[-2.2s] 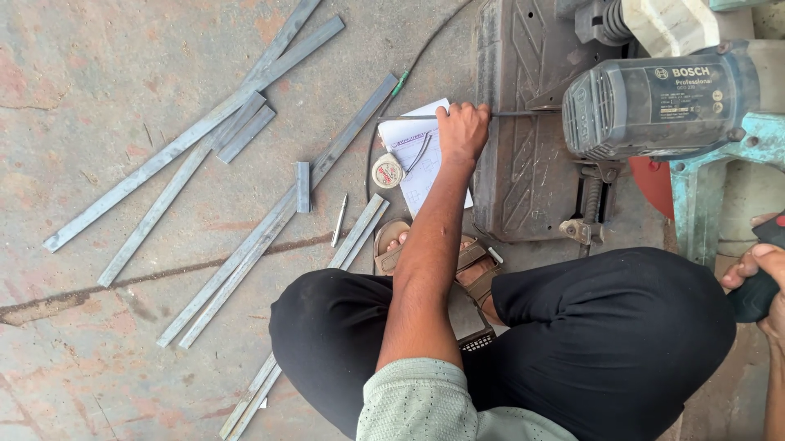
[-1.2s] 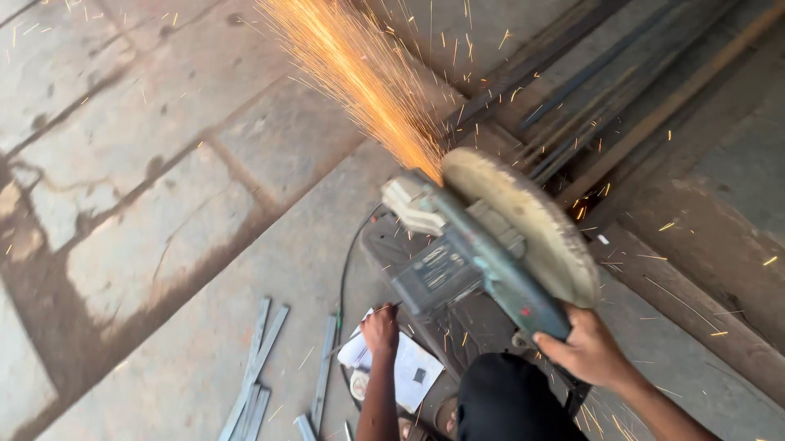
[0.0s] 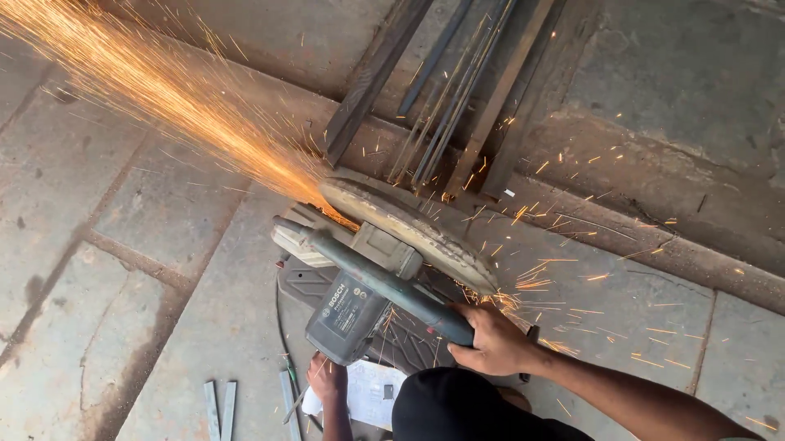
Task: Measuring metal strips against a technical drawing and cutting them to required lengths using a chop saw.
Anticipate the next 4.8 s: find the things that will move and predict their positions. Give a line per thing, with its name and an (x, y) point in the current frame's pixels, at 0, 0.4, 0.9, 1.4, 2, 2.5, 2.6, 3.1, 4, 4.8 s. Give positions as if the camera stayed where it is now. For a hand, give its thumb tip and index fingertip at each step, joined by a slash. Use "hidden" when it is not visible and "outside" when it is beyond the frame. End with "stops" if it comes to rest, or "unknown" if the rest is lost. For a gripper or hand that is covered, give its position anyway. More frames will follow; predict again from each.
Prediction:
Bosch chop saw: (380, 267) (379, 267) (382, 270) (386, 273) (300, 190) (326, 222) (329, 228) (340, 198) stops
long flat metal strip: (319, 371) (318, 372) (321, 372) (324, 367) (384, 300) stops
short cut metal strip: hidden hidden hidden hidden (433, 230) (441, 234) (453, 237) (496, 251) (344, 392) (362, 397)
short dark metal strip: outside outside outside outside outside outside outside outside outside (353, 410)
left hand: (334, 350)/(333, 354) (336, 352)/(333, 356) (338, 351)/(336, 357) (337, 364)/(339, 363) (269, 276)/(230, 228) (331, 209)/(288, 193) (331, 216)/(287, 200) (231, 363)/(218, 344) outside (364, 405)/(360, 393)
right hand: (452, 347)/(436, 328) (455, 347)/(438, 325) (459, 346)/(440, 323) (453, 346)/(438, 319) (315, 286)/(280, 223) (444, 244)/(445, 236) (442, 247)/(444, 238) (497, 261)/(506, 260) (359, 388)/(349, 380) (370, 390)/(365, 388)

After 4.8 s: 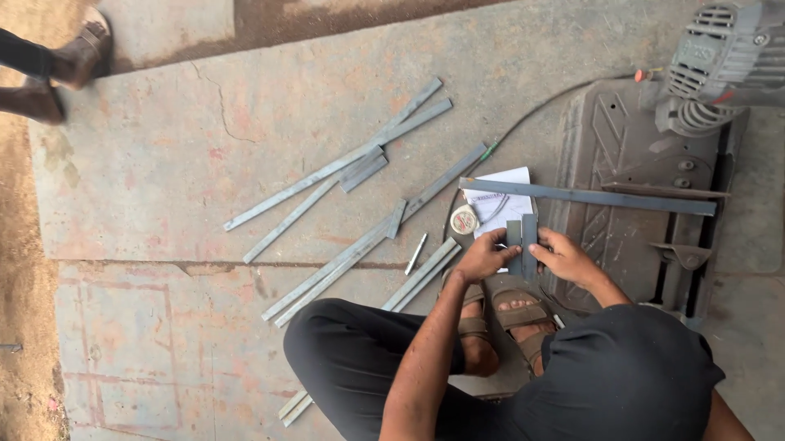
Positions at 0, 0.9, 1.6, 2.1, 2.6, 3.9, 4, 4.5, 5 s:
short cut metal strip: (530, 245) (542, 249) (525, 255) (537, 231) (545, 252) (619, 302) (614, 302) (605, 298) (605, 301)
short dark metal strip: (514, 243) (455, 229) (421, 241) stops
short grey metal strip: (364, 174) (364, 174) (386, 188) (523, 228) (471, 243) (380, 214) stops
left hand: (521, 250)/(520, 238) (464, 235)/(455, 229) (383, 199)/(377, 195) (525, 226)/(522, 218) (476, 230)/(466, 217) (497, 237)/(504, 232) (493, 238)/(499, 235) (499, 268)/(509, 262) (529, 313)/(530, 309)
right hand: (531, 247)/(523, 239) (539, 250)/(537, 243) (525, 256)/(524, 252) (537, 235)/(530, 226) (546, 257)/(542, 245) (603, 308)/(613, 302) (599, 308)/(610, 300) (602, 306)/(602, 294) (604, 306)/(598, 294)

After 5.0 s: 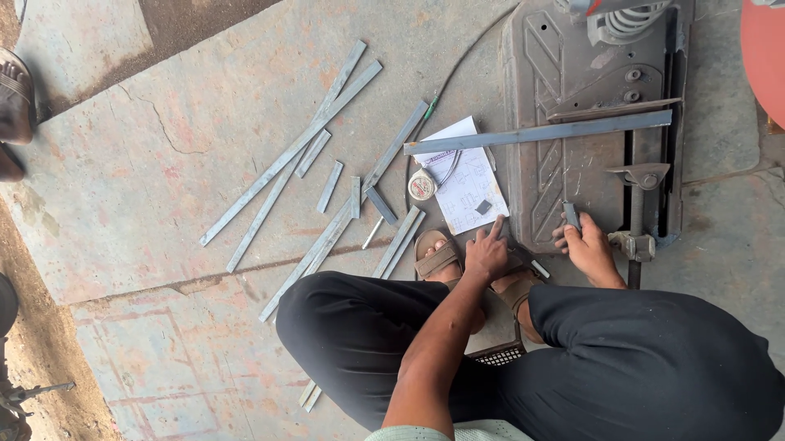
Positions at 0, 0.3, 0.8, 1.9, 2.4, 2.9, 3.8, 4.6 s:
short cut metal strip: (572, 219) (572, 219) (578, 222) (552, 228) (513, 220) (536, 209) (539, 218) (539, 218)
blue and white tape measure: (422, 185) (422, 185) (422, 185) (422, 185) (422, 185) (422, 185) (424, 180) (527, 266)
left hand: (501, 249)/(503, 245) (498, 245)/(500, 247) (453, 182)/(464, 169) (556, 244)/(546, 235) (515, 238)/(506, 222) (533, 226)/(524, 203) (435, 202)/(435, 175) (537, 279)/(532, 249)
right hand: (569, 224)/(562, 215) (569, 224)/(563, 214) (572, 231)/(576, 217) (663, 205)/(648, 200) (606, 206)/(602, 188) (551, 282)/(551, 274) (543, 275)/(538, 264) (545, 267)/(538, 254)

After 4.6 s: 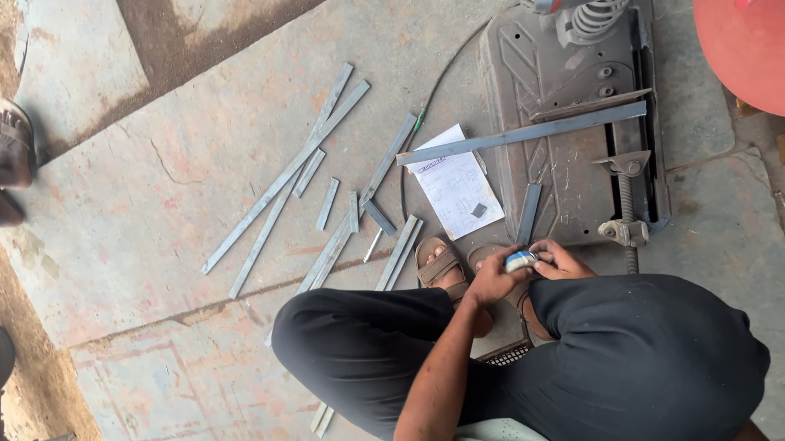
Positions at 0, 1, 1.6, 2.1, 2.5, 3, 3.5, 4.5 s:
blue and white tape measure: (519, 261) (505, 280) (503, 278) (481, 255) (456, 227) (470, 228) (459, 227) (469, 226)
white chalk stick: (532, 265) (532, 265) (532, 265) (532, 265) (532, 265) (536, 265) (553, 276) (514, 205)
left hand: (529, 273)/(523, 246) (529, 282)/(504, 267) (527, 281)/(498, 256) (502, 254)/(481, 240) (472, 237)/(462, 221) (485, 237)/(475, 219) (475, 236)/(464, 219) (483, 238)/(472, 217)
right hand: (537, 262)/(529, 251) (557, 220)/(554, 210) (532, 237)/(531, 220) (540, 209)/(533, 193) (536, 284)/(531, 270) (533, 275)/(529, 259) (551, 286)/(550, 270) (517, 210)/(511, 198)

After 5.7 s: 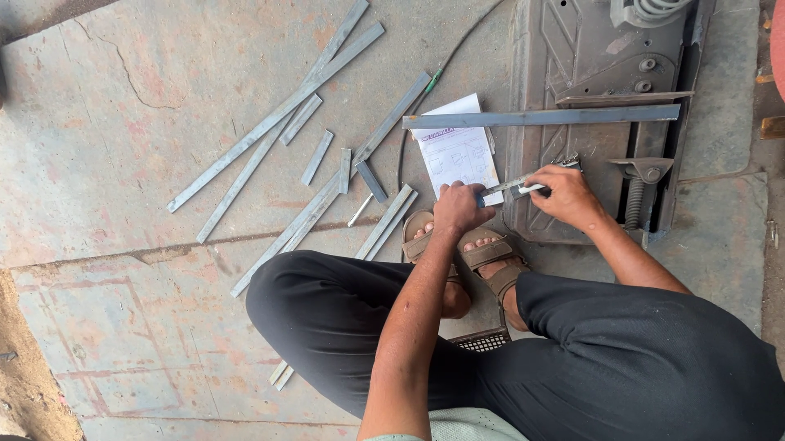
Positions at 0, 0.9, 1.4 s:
short cut metal strip: (540, 180) (534, 187) (651, 139)
blue and white tape measure: (480, 200) (468, 213) (468, 234)
white chalk stick: (531, 189) (541, 211) (541, 211)
left hand: (490, 213)/(482, 191) (480, 222)/(461, 183) (495, 122)/(507, 107)
right hand: (531, 193)/(529, 180) (545, 187)/(538, 175) (666, 129)/(676, 125)

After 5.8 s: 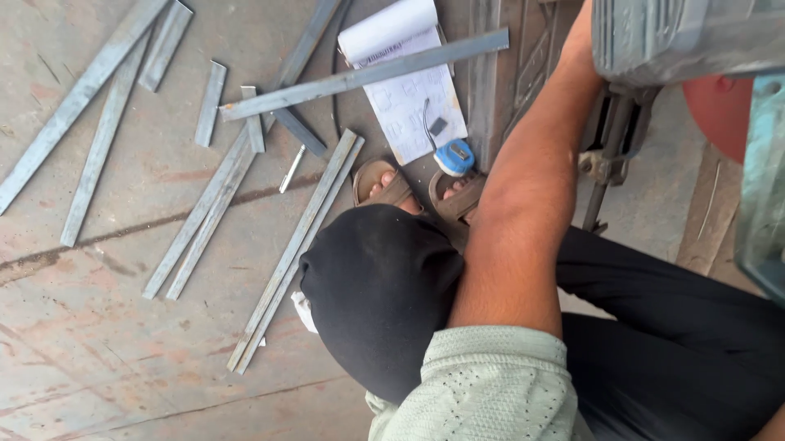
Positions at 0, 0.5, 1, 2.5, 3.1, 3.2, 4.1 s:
Bosch chop saw: hidden hidden hidden outside (777, 17) (777, 14) outside
left hand: (642, 31)/(652, 16) (634, 33)/(641, 17) (645, 16)/outside (568, 61)/(578, 33) (550, 64)/(556, 32) (548, 64)/(553, 32) (560, 17)/outside

